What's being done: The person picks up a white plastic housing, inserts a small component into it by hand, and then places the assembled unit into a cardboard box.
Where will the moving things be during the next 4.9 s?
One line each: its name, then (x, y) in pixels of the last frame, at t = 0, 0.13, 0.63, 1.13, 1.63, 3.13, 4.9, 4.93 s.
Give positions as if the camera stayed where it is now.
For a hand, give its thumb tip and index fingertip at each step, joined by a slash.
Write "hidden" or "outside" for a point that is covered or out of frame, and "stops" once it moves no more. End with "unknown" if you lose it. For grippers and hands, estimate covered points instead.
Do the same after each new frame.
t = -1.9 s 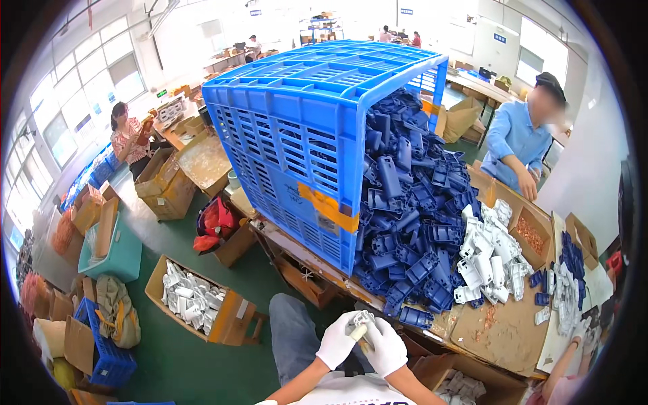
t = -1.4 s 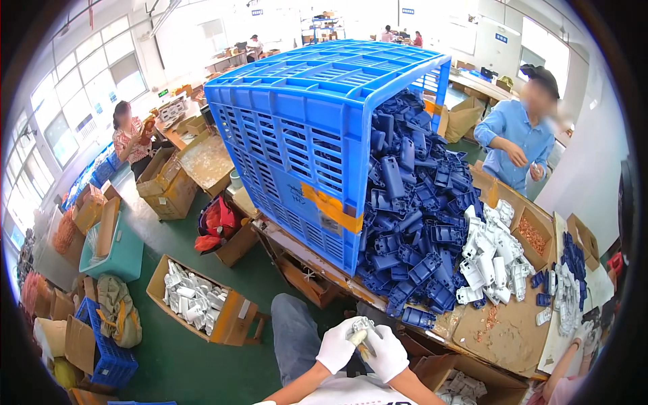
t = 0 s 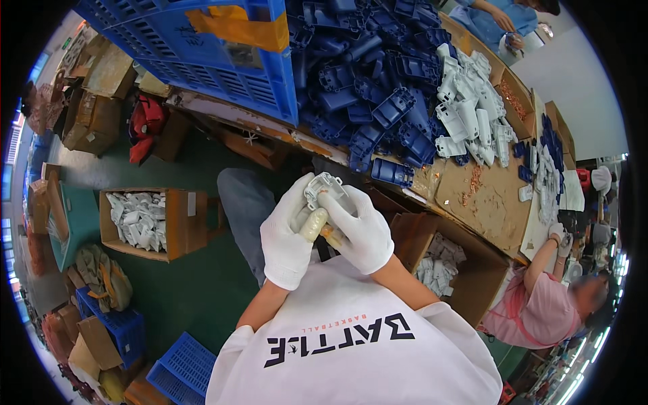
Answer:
white plastic housing: (328, 193) (328, 194) (333, 192) (332, 193) (408, 175) hidden hidden hidden
white plastic housing: hidden hidden hidden hidden hidden (369, 233) (349, 214) (348, 214)
left hand: (323, 212)/(309, 178) (322, 213)/(308, 179) (330, 211)/(319, 179) (332, 211)/(321, 180) (336, 215)/(332, 187) (375, 230)/(373, 219) (357, 217)/(352, 200) (358, 217)/(352, 200)
right hand: (325, 230)/(321, 200) (325, 231)/(320, 199) (327, 230)/(330, 194) (333, 230)/(337, 193) (399, 196)/(406, 175) (402, 224)/(395, 205) (465, 174)/(464, 172) (465, 173)/(464, 172)

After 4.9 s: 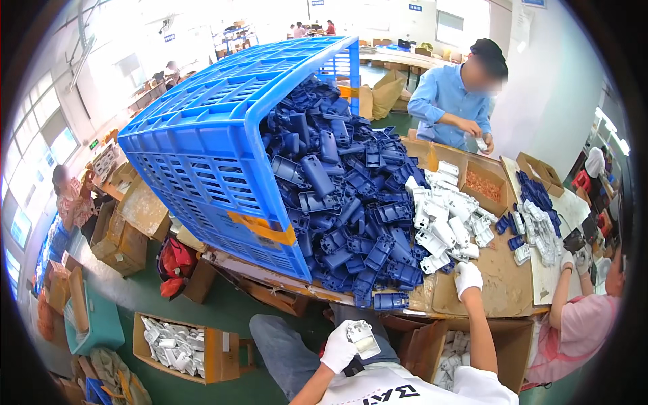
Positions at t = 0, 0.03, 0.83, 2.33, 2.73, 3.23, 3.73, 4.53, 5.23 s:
white plastic housing: (362, 339) (362, 339) (354, 330) (354, 339) (357, 357) (358, 345) (348, 342) (515, 226) (513, 235)
left hand: (370, 340)/(364, 328) (370, 340)/(364, 328) (360, 329)/(349, 322) (355, 342)/(350, 330) (351, 354)/(351, 346) (351, 342)/(352, 337) (340, 340)/(344, 334) (353, 346)/(351, 332) (369, 344)/(361, 316)
right hand: (459, 274)/(458, 272) (459, 273)/(458, 272) (406, 295)/(406, 290) (351, 335)/(347, 324) (358, 351)/(357, 344) (358, 344)/(360, 339) (351, 343)/(352, 335) (505, 246)/(508, 228) (475, 267)/(471, 259)

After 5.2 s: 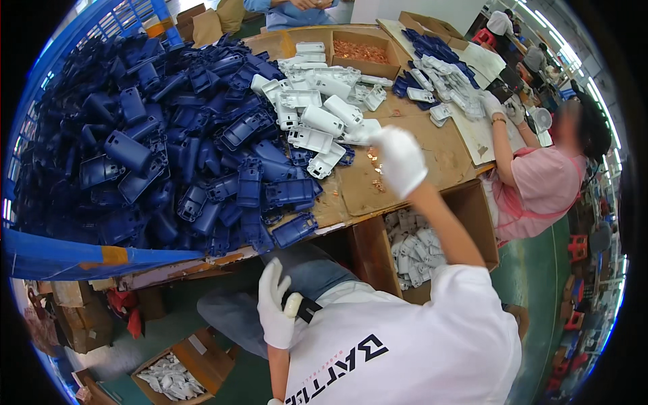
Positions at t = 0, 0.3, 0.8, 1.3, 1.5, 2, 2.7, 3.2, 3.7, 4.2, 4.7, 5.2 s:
white plastic housing: (362, 133) (273, 275) (287, 287) (292, 288) (284, 285) (294, 292) (296, 291) (294, 291) (291, 291) (289, 296) (278, 284) (277, 291)
left hand: (298, 293)/(273, 264) (276, 280)/(285, 265) (291, 281)/(277, 265) (293, 287)/(292, 275) (292, 288)/(276, 268) (303, 296)/(277, 269) (302, 293)/(292, 276) (301, 292)/(293, 278) (296, 293)/(285, 280) (295, 293)/(282, 285) (290, 282)/(276, 280) (283, 290)/(269, 286)
right hand: (383, 147)/(372, 141) (293, 295)/(274, 275) (394, 131)/(384, 124) (397, 132)/(392, 130) (401, 134)/(394, 130) (402, 134)/(395, 132) (405, 133)/(400, 128) (401, 145)/(398, 142) (404, 146)/(403, 144) (405, 148)/(404, 144) (286, 285)/(278, 282) (280, 284)/(281, 275)

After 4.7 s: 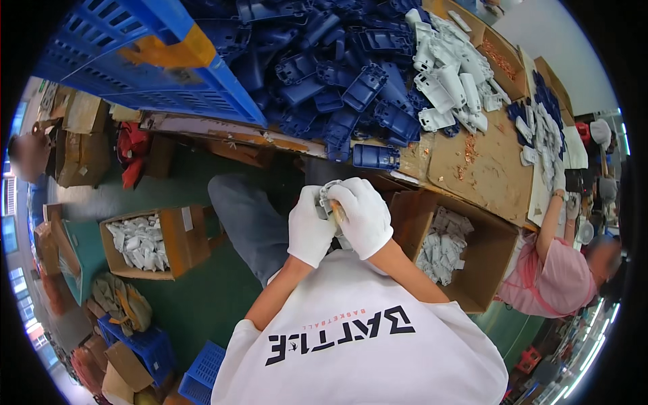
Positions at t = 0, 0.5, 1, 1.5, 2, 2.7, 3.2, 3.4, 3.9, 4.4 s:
white plastic housing: (330, 199) (328, 206) (326, 207) (325, 205) (322, 182) (320, 184) (318, 182) (321, 183) (453, 125) (516, 137)
left hand: (337, 205)/(325, 195) (327, 209)/(317, 197) (326, 213)/(319, 195) (320, 200)/(324, 189) (329, 178)/(329, 166) (317, 185)/(321, 169) (316, 186)/(319, 169) (317, 186)/(321, 171) (341, 187)/(331, 160) (337, 205)/(340, 191)
right hand: (335, 205)/(332, 197) (333, 201)/(342, 193) (335, 204)/(332, 192) (336, 204)/(335, 196) (337, 198)/(342, 171) (329, 210)/(327, 187) (326, 213)/(325, 184) (326, 210)/(325, 188) (460, 147)/(457, 134) (476, 131)/(474, 109)

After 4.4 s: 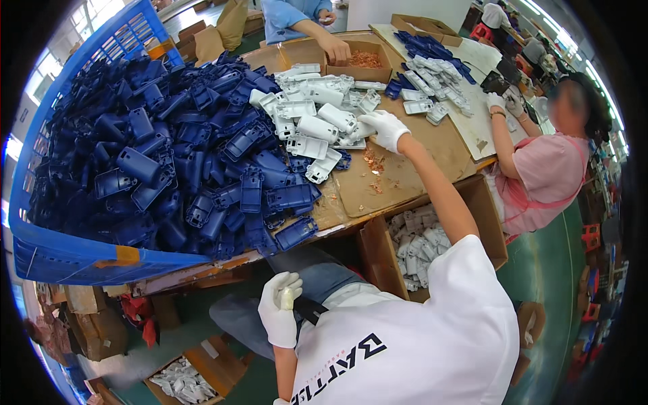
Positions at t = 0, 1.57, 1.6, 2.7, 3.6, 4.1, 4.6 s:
white plastic housing: (363, 129) (309, 299) (310, 299) (282, 276) (283, 278) (269, 284) (266, 282)
left hand: (287, 287)/(286, 274) (314, 290)/(314, 273) (314, 290)/(316, 275) (293, 272)/(285, 261) (295, 278)/(287, 263) (284, 281)/(273, 272) (282, 280)/(268, 274)
right hand: (374, 136)/(358, 120) (390, 159)/(383, 156) (391, 157)/(384, 154) (396, 148)/(391, 145) (369, 161)/(360, 154) (283, 269)/(275, 266) (279, 271)/(274, 268)

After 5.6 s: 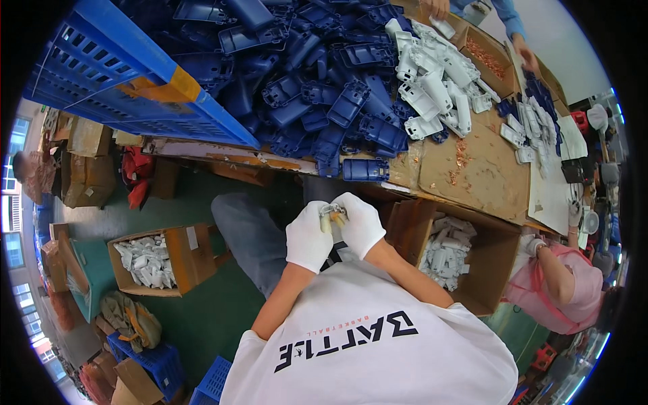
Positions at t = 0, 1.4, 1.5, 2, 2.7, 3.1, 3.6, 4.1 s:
white plastic housing: (333, 216) (314, 213) (319, 211) (521, 144) (514, 158) stops
white plastic housing: (462, 113) (462, 113) (462, 113) (462, 113) (445, 123) (343, 216) (339, 220) (343, 213)
left hand: (326, 215)/(326, 209) (315, 208)/(314, 200) (322, 205)/(319, 195) (339, 229)/(338, 206) (338, 216)/(346, 201) (344, 220)/(345, 201) (344, 221)/(345, 207) (347, 217)/(350, 197)
right hand: (339, 214)/(336, 207) (328, 223)/(327, 191) (330, 222)/(337, 179) (509, 143)/(532, 133) (452, 143)/(446, 132) (370, 221)/(362, 212) (446, 168)/(445, 168) (453, 158)/(452, 157)

